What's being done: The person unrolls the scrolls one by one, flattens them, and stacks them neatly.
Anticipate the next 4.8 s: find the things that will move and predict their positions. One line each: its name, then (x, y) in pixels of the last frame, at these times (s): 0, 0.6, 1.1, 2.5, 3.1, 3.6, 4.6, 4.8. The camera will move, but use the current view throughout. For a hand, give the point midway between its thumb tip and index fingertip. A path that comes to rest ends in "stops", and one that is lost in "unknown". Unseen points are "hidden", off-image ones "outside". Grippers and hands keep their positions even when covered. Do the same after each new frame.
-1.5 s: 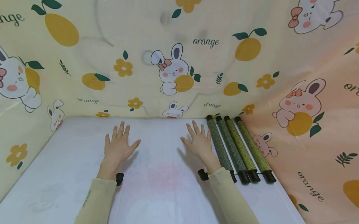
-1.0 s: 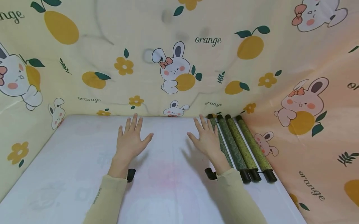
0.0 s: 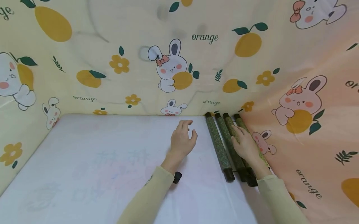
dark green scroll: (224, 145) (224, 145) (224, 145) (221, 146) (199, 149) (174, 152) (154, 152) (154, 153)
left hand: (197, 126) (217, 138) (222, 145) (220, 148) (199, 152) (173, 155) (152, 155) (152, 158)
right hand: (235, 131) (236, 139) (234, 142) (227, 143) (207, 147) (182, 150) (161, 150) (161, 152)

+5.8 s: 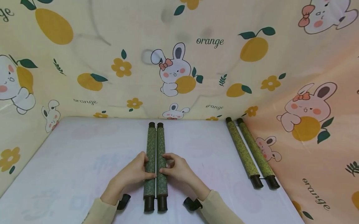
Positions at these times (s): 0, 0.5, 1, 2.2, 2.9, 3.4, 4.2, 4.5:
left hand: (156, 169) (152, 169) (152, 167) (147, 165) (141, 164) (138, 166) (128, 166) (128, 168)
right hand: (164, 162) (169, 164) (171, 165) (182, 163) (184, 167) (190, 166) (196, 166) (199, 167)

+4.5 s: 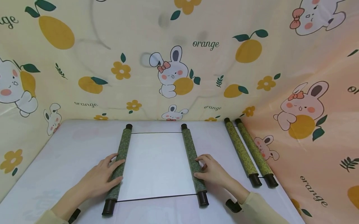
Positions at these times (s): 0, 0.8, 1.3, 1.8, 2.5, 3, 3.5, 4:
dark green scroll: (157, 165) (156, 165) (156, 165) (155, 165) (151, 165) (149, 165) stops
left hand: (128, 168) (117, 169) (114, 170) (112, 173) (100, 173) (98, 175) (87, 176) (91, 177)
right hand: (198, 166) (201, 168) (207, 167) (209, 169) (211, 169) stops

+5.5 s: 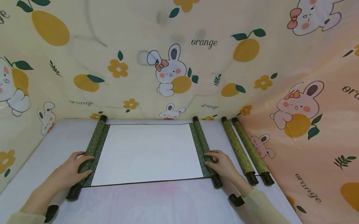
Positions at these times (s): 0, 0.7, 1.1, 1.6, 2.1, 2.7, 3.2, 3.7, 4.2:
yellow-green scroll: (245, 149) (245, 149) (245, 149) (245, 149) (245, 149) (246, 149) (242, 149) (239, 150) (238, 151)
left hand: (95, 164) (96, 166) (114, 155) (161, 130) (205, 130) (229, 142) (242, 155) (244, 159) (241, 156)
right hand: (208, 158) (210, 159) (218, 150) (242, 139) (254, 142) (255, 147) (252, 150) (249, 151) (247, 151)

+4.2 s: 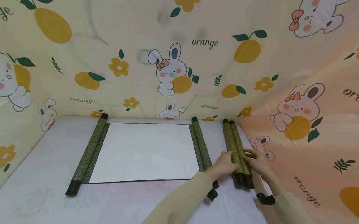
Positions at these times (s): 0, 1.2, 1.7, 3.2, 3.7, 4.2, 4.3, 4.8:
yellow-green scroll: (237, 152) (217, 143) (182, 141) (156, 143) stops
left hand: (240, 157) (215, 150) (179, 149) (150, 149) (146, 144) (150, 146) stops
right hand: (246, 152) (227, 147) (191, 148) (167, 150) (173, 146) (172, 148) stops

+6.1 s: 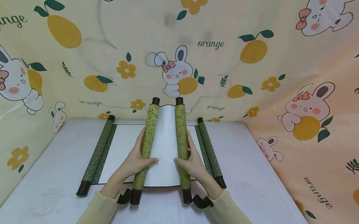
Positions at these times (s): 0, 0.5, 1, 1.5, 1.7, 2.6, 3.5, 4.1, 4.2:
yellow-green scroll: (165, 147) (165, 144) (164, 146) (161, 146) (161, 146) (158, 148) (159, 149) (157, 146) (157, 146)
left hand: (154, 141) (148, 139) (145, 141) (140, 141) (137, 141) (135, 140) (131, 138) (125, 137) (124, 137)
right hand: (184, 143) (188, 142) (191, 143) (192, 143) (194, 143) (191, 143) (193, 141) (199, 138) (200, 138)

